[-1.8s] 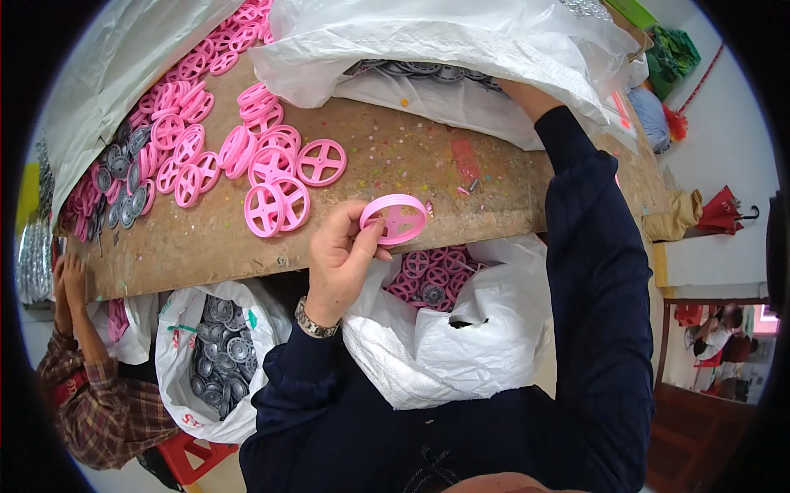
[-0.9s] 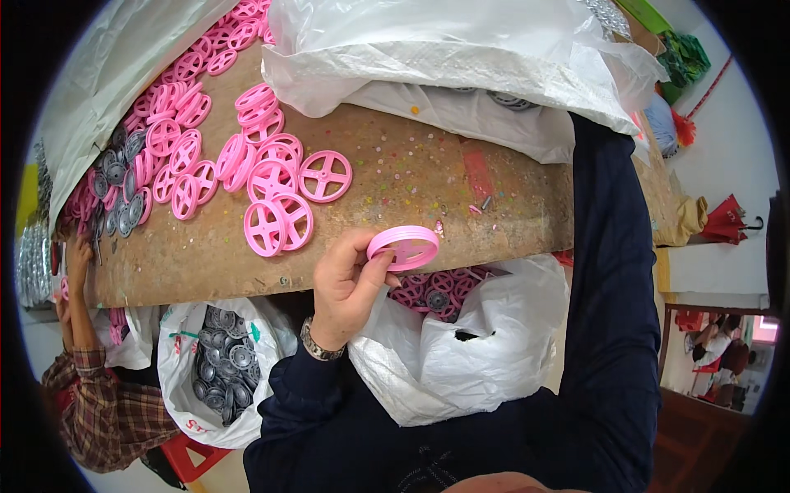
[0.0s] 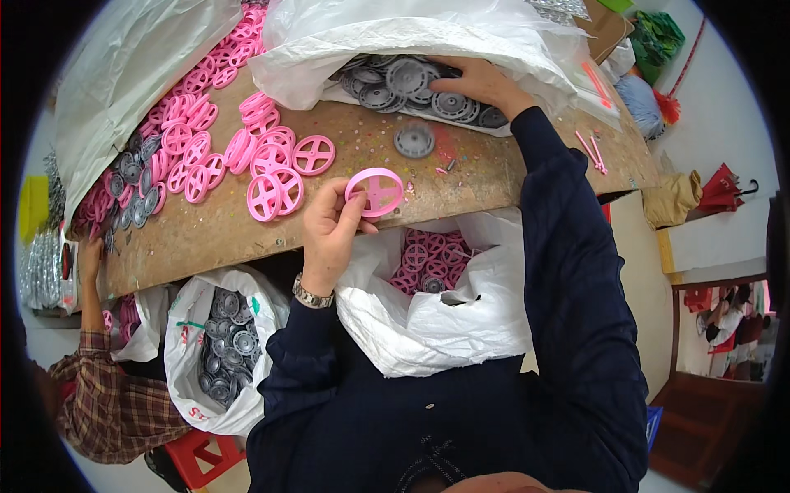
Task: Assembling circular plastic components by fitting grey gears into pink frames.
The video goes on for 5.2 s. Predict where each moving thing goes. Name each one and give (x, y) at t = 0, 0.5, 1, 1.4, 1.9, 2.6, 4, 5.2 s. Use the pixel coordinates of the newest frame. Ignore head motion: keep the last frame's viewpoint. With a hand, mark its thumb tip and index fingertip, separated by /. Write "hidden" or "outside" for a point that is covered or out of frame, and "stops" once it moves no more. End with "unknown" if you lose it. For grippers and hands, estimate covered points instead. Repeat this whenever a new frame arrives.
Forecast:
pink plastic wheel frame: (374, 192) (373, 186) (369, 185) (370, 180) (377, 186) (407, 219) (437, 241) hidden
pink plastic wheel frame: (263, 197) (263, 197) (263, 197) (263, 197) (263, 197) (263, 197) (263, 197) (284, 198)
grey gear disc: hidden (491, 136) (489, 134) (494, 126) (499, 138) (409, 215) (436, 241) hidden
grey gear disc: (415, 139) (411, 176) stops
heap of grey gear discs: (413, 86) (415, 98) (428, 110) stops
large white plastic sack: (426, 32) (544, 125) stops
left hand: (359, 196)/(364, 186) (360, 188)/(364, 182) (357, 184)/(361, 178) (357, 181)/(360, 173) (364, 185)/(371, 182) (398, 223)/(406, 209) (424, 259)/(429, 213) (314, 197)/(251, 157)
right hand: (431, 85)/(435, 58) (414, 104)/(412, 64) (486, 133)/(504, 109) (488, 138)/(501, 125) (522, 151)/(521, 139) (452, 244)/(437, 240) (426, 255)/(429, 236) (428, 258)/(426, 238)

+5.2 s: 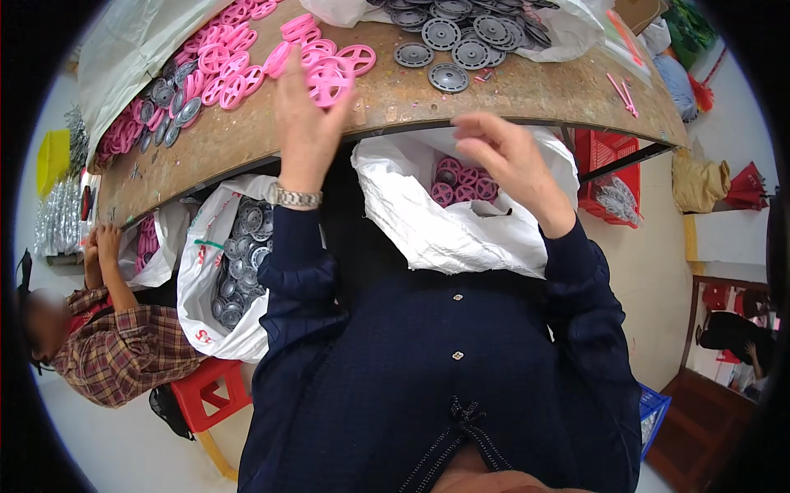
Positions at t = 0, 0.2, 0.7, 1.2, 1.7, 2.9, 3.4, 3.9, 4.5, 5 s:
pink plastic wheel frame: (325, 85) (446, 120) (413, 113) (403, 112) (403, 107) (443, 122) (444, 117) (463, 139) hidden hidden
pink plastic wheel frame: (323, 88) (323, 88) (323, 88) (323, 88) (323, 88) (323, 88) (323, 88) (323, 88) (323, 87) (359, 93)
grey gear disc: (448, 78) (448, 78) (446, 76) (444, 77) (444, 81) (442, 127) (444, 121) (463, 141) hidden hidden
left hand: (354, 90)/(296, 49) (444, 139)/(438, 63) (414, 116)/(407, 93) (400, 115)/(395, 96) (400, 111)/(397, 94) (436, 127)/(437, 109) (436, 134)/(433, 98) (449, 148)/(447, 109) (353, 95)/(308, 63) (387, 110)/(340, 50)
right hand: (463, 155)/(462, 139) (448, 113)/(443, 102) (446, 80)/(451, 67) (439, 79)/(454, 60) (455, 74)/(461, 70) (455, 119)/(448, 116) (453, 129)/(450, 105) (456, 136)/(454, 127) (455, 126)/(455, 111) (415, 67)/(420, 56)

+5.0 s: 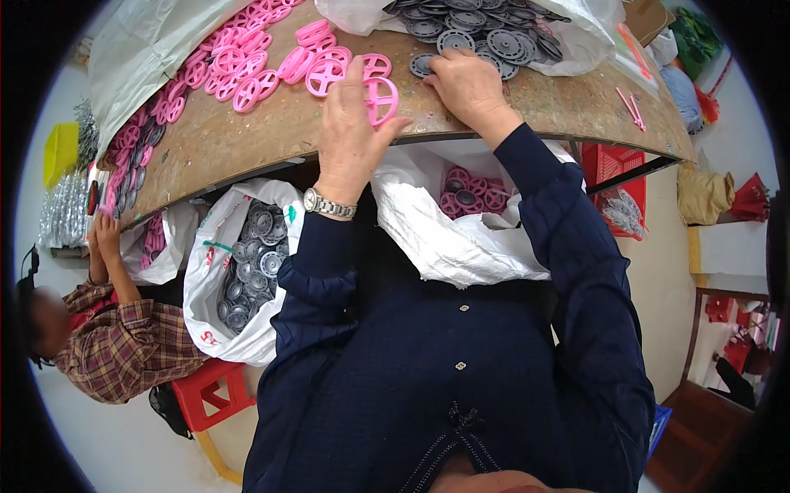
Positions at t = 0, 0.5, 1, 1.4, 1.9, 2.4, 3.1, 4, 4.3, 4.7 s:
pink plastic wheel frame: (377, 101) (396, 102) (403, 103) (405, 98) (432, 113) (445, 126) (455, 130) (468, 130) (483, 176) hidden
grey gear disc: (427, 65) (434, 60) (436, 76) (432, 90) (433, 116) (445, 132) (454, 132) (468, 131) (482, 178) hidden
left hand: (403, 120)/(359, 57) (420, 125)/(382, 58) (427, 122)/(389, 62) (372, 81)/(414, 70) (408, 96)/(432, 86) (432, 118)/(439, 113) (455, 144)/(452, 113) (460, 143)/(456, 106) (399, 93)/(389, 73) (384, 76)/(378, 69)
right hand: (431, 76)/(435, 66) (453, 57)/(455, 53) (451, 74)/(455, 68) (451, 88)/(452, 90) (447, 111)/(443, 93) (457, 130)/(453, 111) (464, 123)/(459, 120) (474, 136)/(469, 123) (499, 172)/(493, 160) (495, 170)/(489, 157)

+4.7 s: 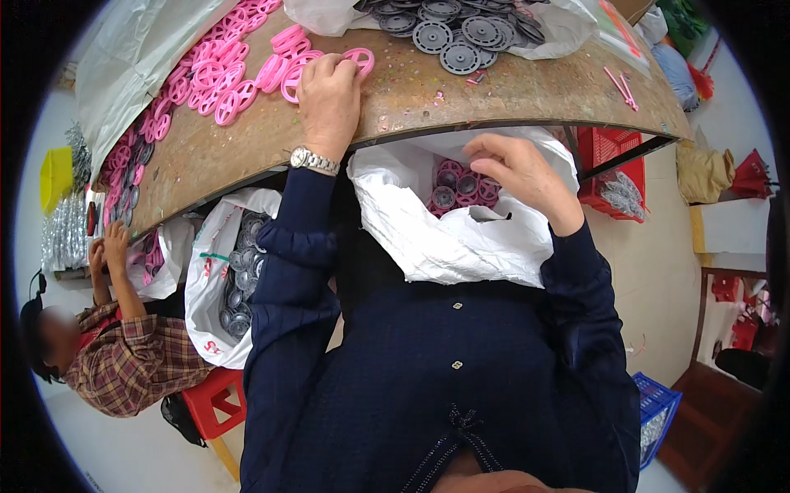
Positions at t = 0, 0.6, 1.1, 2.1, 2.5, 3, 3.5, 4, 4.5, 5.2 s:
pink plastic wheel frame: (354, 65) (393, 83) (392, 79) (440, 109) (440, 113) (446, 120) (445, 125) (451, 129) (456, 131) (458, 135)
grey gear disc: (483, 32) (480, 30) (476, 15) (445, 114) (444, 118) (447, 119) (445, 125) (450, 134) (455, 130) (459, 137)
left hand: (360, 76)/(353, 69) (372, 82)/(381, 85) (371, 80)/(382, 82) (413, 102)/(427, 95) (442, 124)/(435, 96) (439, 123)/(439, 104) (438, 124)/(442, 107) (435, 119)/(445, 113) (448, 139)/(449, 108) (447, 145)/(443, 104)
right hand: (480, 162)/(473, 150) (479, 44)/(487, 22) (484, 18)/(487, 10) (454, 104)/(458, 89) (456, 112)/(466, 95) (464, 114)/(470, 113) (458, 118)/(460, 106) (457, 128)/(453, 120) (467, 114)/(457, 115) (452, 131)/(452, 120)

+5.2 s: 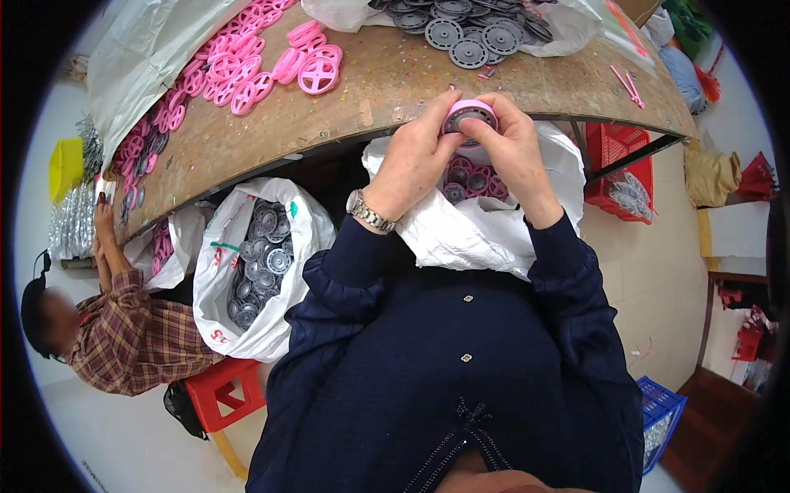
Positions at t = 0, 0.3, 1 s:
pink plastic wheel frame: (470, 122) (481, 161) hidden
grey gear disc: (470, 126) (480, 163) hidden
left hand: (459, 135)/(455, 96) (366, 84)/(341, 59) (340, 83)/(315, 60)
right hand: (464, 122)/(464, 112) (486, 151)/(490, 136) (474, 168)/(474, 152)

